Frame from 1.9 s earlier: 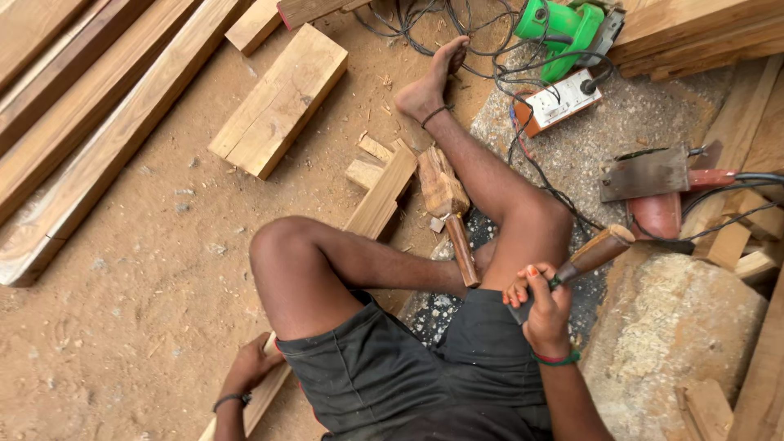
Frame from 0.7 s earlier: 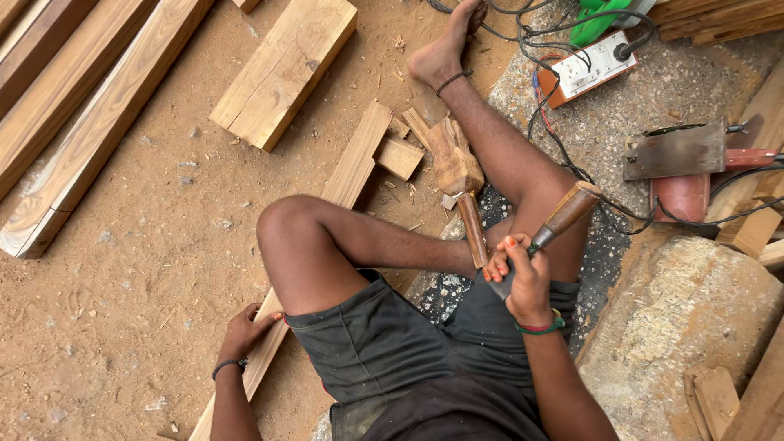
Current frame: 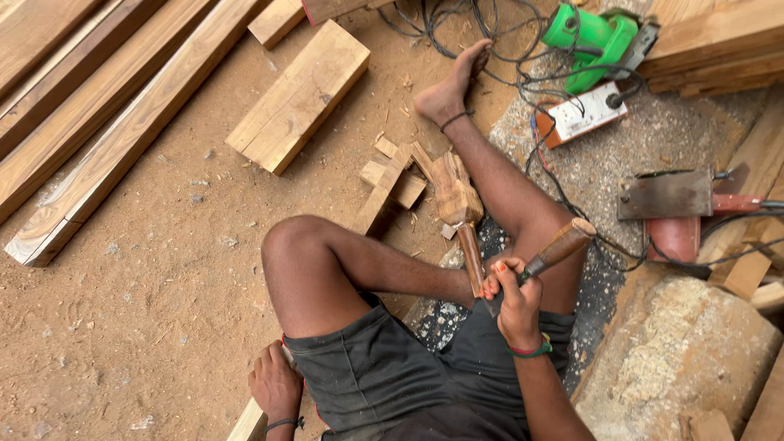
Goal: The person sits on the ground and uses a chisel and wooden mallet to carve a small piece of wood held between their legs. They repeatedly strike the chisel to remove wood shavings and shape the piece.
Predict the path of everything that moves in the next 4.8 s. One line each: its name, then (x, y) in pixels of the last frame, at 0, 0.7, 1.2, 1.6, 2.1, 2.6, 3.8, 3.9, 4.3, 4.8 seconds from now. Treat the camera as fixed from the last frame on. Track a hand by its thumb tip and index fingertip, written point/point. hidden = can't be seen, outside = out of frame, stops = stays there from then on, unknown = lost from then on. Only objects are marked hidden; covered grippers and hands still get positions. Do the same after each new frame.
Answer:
wooden-handled chisel: (545, 257) (398, 192) (387, 156) (385, 150) (395, 190) (364, 157) (389, 171) (391, 171) (384, 169) (385, 167)
wooden mallet: (462, 214) (462, 214) (447, 220) (446, 220) (447, 220) (491, 217) (557, 222) (561, 223) (577, 227) (574, 219)
long notched wooden plank: (284, 355) (260, 376) stops
left hand: (294, 353)/(278, 343) (421, 219)/(436, 166) (404, 172)/(396, 163) (406, 162)/(394, 135) (399, 203)/(400, 173) (384, 154)/(364, 149) (408, 181)/(404, 171) (407, 180)/(402, 171) (404, 179)/(396, 174) (406, 177)/(396, 172)
right hand: (500, 265)/(493, 269) (405, 225)/(407, 210) (454, 233)/(465, 226) (445, 237)/(467, 226) (442, 243)/(473, 221) (487, 263)/(486, 240) (493, 253)/(505, 245) (496, 255)/(508, 249) (511, 258)/(524, 248) (505, 250)/(514, 245)

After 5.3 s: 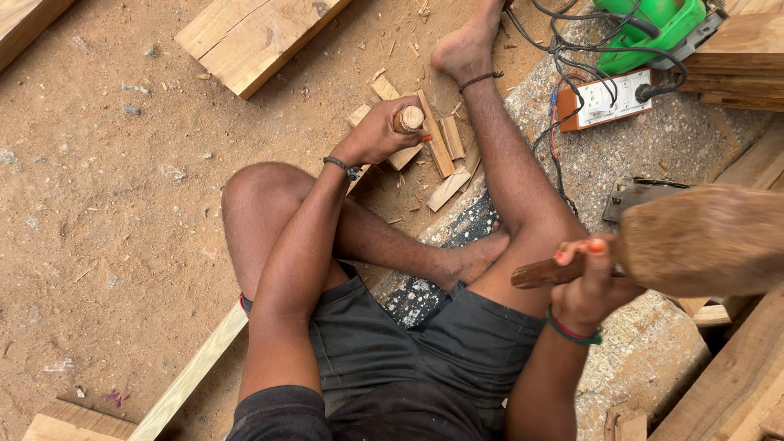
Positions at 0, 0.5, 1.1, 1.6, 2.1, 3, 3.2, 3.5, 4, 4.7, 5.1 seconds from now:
wooden-handled chisel: (408, 120) (411, 122) (411, 122) (401, 131) (415, 106) (419, 101) (421, 105) (426, 105) (422, 103) (428, 103) (428, 101)
wooden mallet: (674, 245) (717, 260) (728, 162) (566, 195) (584, 279) (576, 272) (574, 270) (575, 269) (574, 268) (780, 327) (764, 253)
left hand: (430, 140)/(419, 129) (432, 139)/(420, 127) (429, 138)/(420, 124) (426, 144)/(418, 132) (446, 119)/(429, 114) (445, 119)/(433, 111) (444, 121)/(433, 111) (450, 118)/(436, 110) (446, 118)/(434, 110) (451, 121)/(440, 110) (449, 120)/(439, 106)
right hand: (452, 88)/(464, 75) (455, 81)/(468, 64) (455, 112)/(471, 94) (526, 237)/(549, 225) (544, 304)/(545, 316) (538, 299)/(540, 309) (537, 297)/(540, 308) (537, 296)/(542, 304) (538, 297)/(544, 304) (458, 63)/(475, 55) (449, 55)/(465, 38)

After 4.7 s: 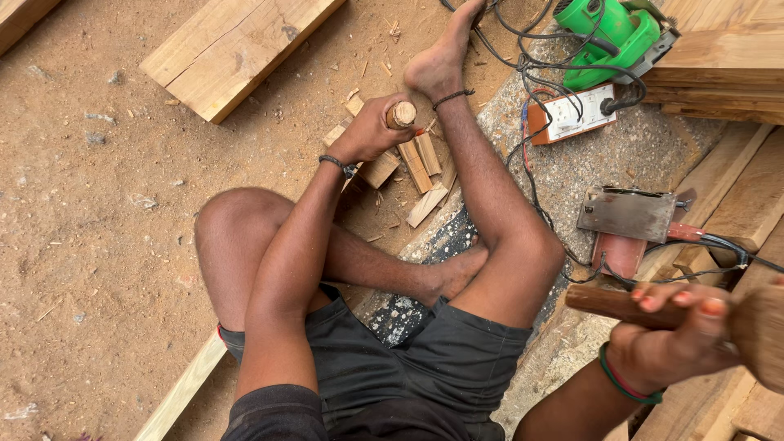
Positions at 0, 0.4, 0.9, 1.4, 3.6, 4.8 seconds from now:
wooden-handled chisel: (401, 115) (400, 113) (400, 117) (369, 116) (585, 320) (585, 320)
wooden mallet: (735, 325) (719, 257) (701, 180) (486, 196) (426, 191) (426, 191)
long notched wooden plank: (213, 350) (213, 350) (213, 350) (213, 350) hidden outside
left hand: (423, 135)/(411, 123) (420, 134)/(410, 120) (419, 133)/(410, 119) (400, 127)/(385, 116) unknown
right hand: (426, 78)/(442, 71) (417, 70)/(432, 54) (433, 165)/(449, 145) (473, 237)/(488, 224) (585, 244)/(583, 240) (218, 339)/(190, 256)

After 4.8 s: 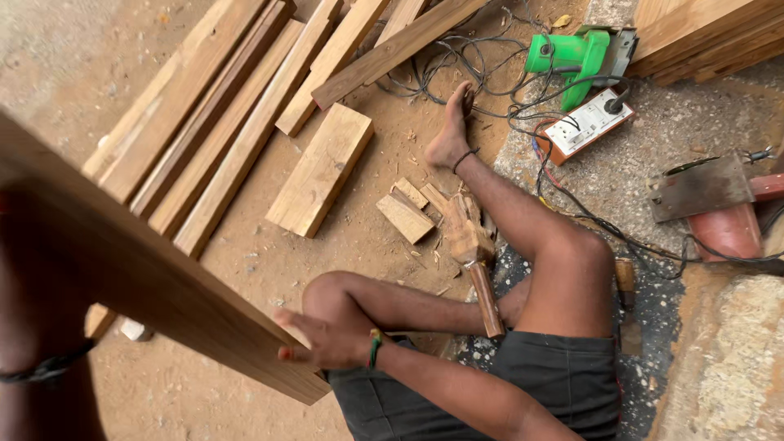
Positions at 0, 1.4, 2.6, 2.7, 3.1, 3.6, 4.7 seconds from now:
long notched wooden plank: (135, 263) outside (305, 377) (307, 373) (307, 366) (310, 367) (315, 356)
small wooden block: (404, 217) (404, 217) (404, 217) (404, 217) (402, 200) (404, 210) (398, 216)
left hand: (85, 268)/(59, 265) outside/(235, 427) (325, 402)/(289, 397) (328, 399)/(291, 401) (318, 414)/(282, 407) (325, 414)/(288, 402) (341, 395)/(303, 376)
right hand: (284, 355)/(276, 308) (369, 233)/(352, 192) (430, 190)/(433, 170) (437, 188)/(443, 173) (408, 224)/(418, 186) (418, 235)/(417, 194) (541, 174)/(563, 157)

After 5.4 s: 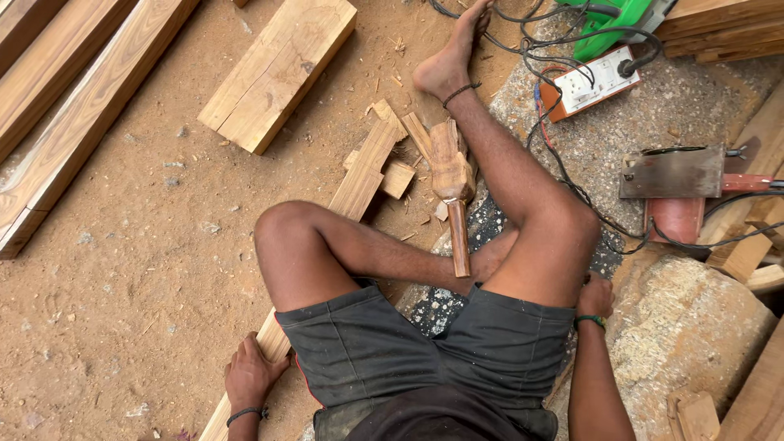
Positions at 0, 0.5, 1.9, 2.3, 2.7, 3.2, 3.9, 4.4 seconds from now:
wooden-handled chisel: hidden hidden (450, 185) (437, 173) (460, 184) (421, 153) (433, 160) (439, 169)
wooden mallet: (453, 190) (453, 190) (480, 215) (635, 199) (633, 250) (595, 257) (590, 248) (589, 242)
long notched wooden plank: (273, 337) (245, 364) stops
left hand: (290, 359)/(253, 335) (285, 337)/(251, 317) (463, 202)/(461, 186) (455, 188)/(447, 183) (466, 206)/(467, 183) (435, 174)/(427, 171) (447, 179)/(443, 156) (448, 188)/(448, 162)
right hand: (434, 54)/(489, 2) (452, 64)/(524, 23) (456, 89)/(513, 25) (460, 100)/(516, 44) (477, 107)/(523, 64) (554, 303)/(556, 298) (551, 293)/(556, 294) (552, 293)/(559, 292)

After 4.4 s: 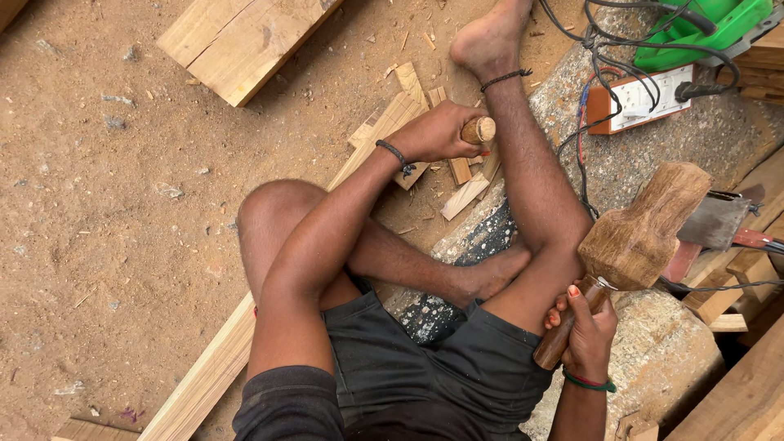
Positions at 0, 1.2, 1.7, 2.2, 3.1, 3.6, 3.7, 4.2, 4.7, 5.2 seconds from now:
wooden-handled chisel: (478, 131) (459, 139) (450, 149) (430, 153) (416, 137) (394, 175) (440, 209) (508, 211) (501, 213) (522, 198)
wooden mallet: (630, 249) (661, 173) (535, 166) (501, 174) (472, 173) stops
long notched wooden plank: (239, 328) (239, 328) (239, 328) (239, 328) (239, 328) (239, 328) (239, 328) (239, 328) (257, 324) (241, 339)
left hand: (486, 158)/(488, 122) (475, 164)/(475, 128) (466, 170)/(469, 137) (454, 169)/(460, 138) (438, 144)/(428, 136) (430, 183)/(396, 147) (460, 235)/(441, 180) (246, 298)/(197, 294) (279, 315)/(252, 290) (240, 308)/(229, 289)
right hand: (572, 289)/(577, 286) (557, 239)/(593, 233) (523, 233)/(547, 223) (518, 240)/(541, 230) (465, 236)/(476, 231) (476, 228)/(527, 193) (456, 240)/(493, 207) (478, 234)/(475, 228) (474, 239)/(470, 234) (500, 211)/(479, 215)

